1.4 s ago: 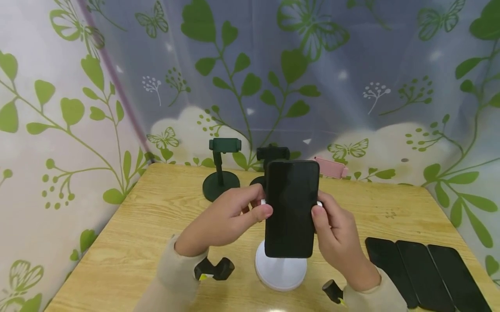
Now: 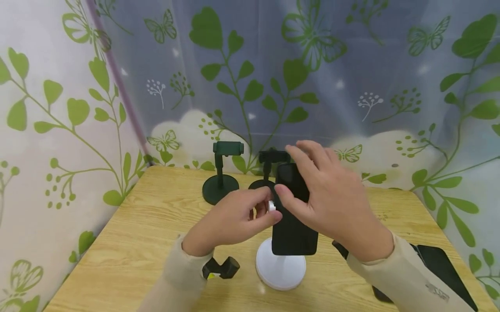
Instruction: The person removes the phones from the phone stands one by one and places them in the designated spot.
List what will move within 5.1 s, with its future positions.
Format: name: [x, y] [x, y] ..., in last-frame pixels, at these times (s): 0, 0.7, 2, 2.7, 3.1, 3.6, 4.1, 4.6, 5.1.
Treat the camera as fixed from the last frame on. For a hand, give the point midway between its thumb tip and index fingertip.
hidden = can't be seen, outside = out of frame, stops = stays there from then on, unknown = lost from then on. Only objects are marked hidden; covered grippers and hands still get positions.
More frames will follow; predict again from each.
black smartphone: [296, 215] [296, 218] [295, 221] [295, 221] [294, 222] [292, 221] [292, 224] stops
white phone stand: [280, 261] [280, 261] [280, 261] [281, 261] [278, 261] [277, 261] [273, 258] [274, 254] [276, 250]
right hand: [282, 166] [275, 182] [283, 181] [286, 183] [286, 187] [288, 185] [289, 191] [292, 190] [295, 188]

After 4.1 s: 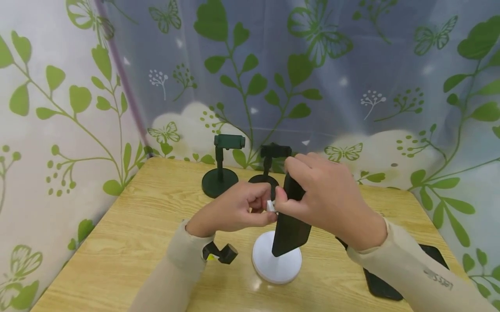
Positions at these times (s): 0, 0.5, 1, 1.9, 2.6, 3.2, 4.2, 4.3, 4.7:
black smartphone: [292, 218] [317, 219] [330, 215] hidden hidden [351, 246] [353, 258] stops
white phone stand: [272, 251] [273, 248] [276, 243] [279, 241] [289, 232] stops
left hand: [267, 210] [270, 210] [272, 209] [277, 204] stops
right hand: [291, 185] [293, 185] [297, 183] [293, 181] [322, 187] [329, 215] [329, 225] stops

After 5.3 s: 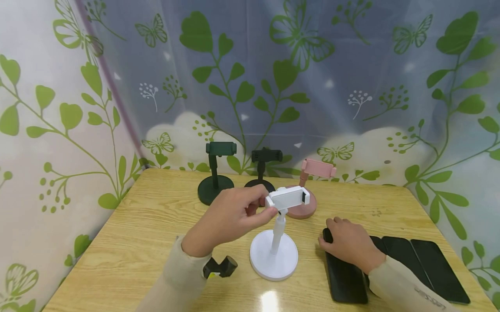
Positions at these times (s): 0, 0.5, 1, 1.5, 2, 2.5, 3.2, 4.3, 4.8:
white phone stand: [278, 234] [278, 234] [278, 234] [278, 234] [277, 235] [278, 235] [279, 234] [318, 222] [362, 192]
left hand: [269, 208] [269, 208] [269, 208] [269, 208] [269, 208] [268, 208] [269, 205] [256, 194] [248, 199]
right hand: [321, 230] [320, 231] [319, 229] [319, 230] [318, 229] [311, 194] [297, 193] [343, 168] [380, 142]

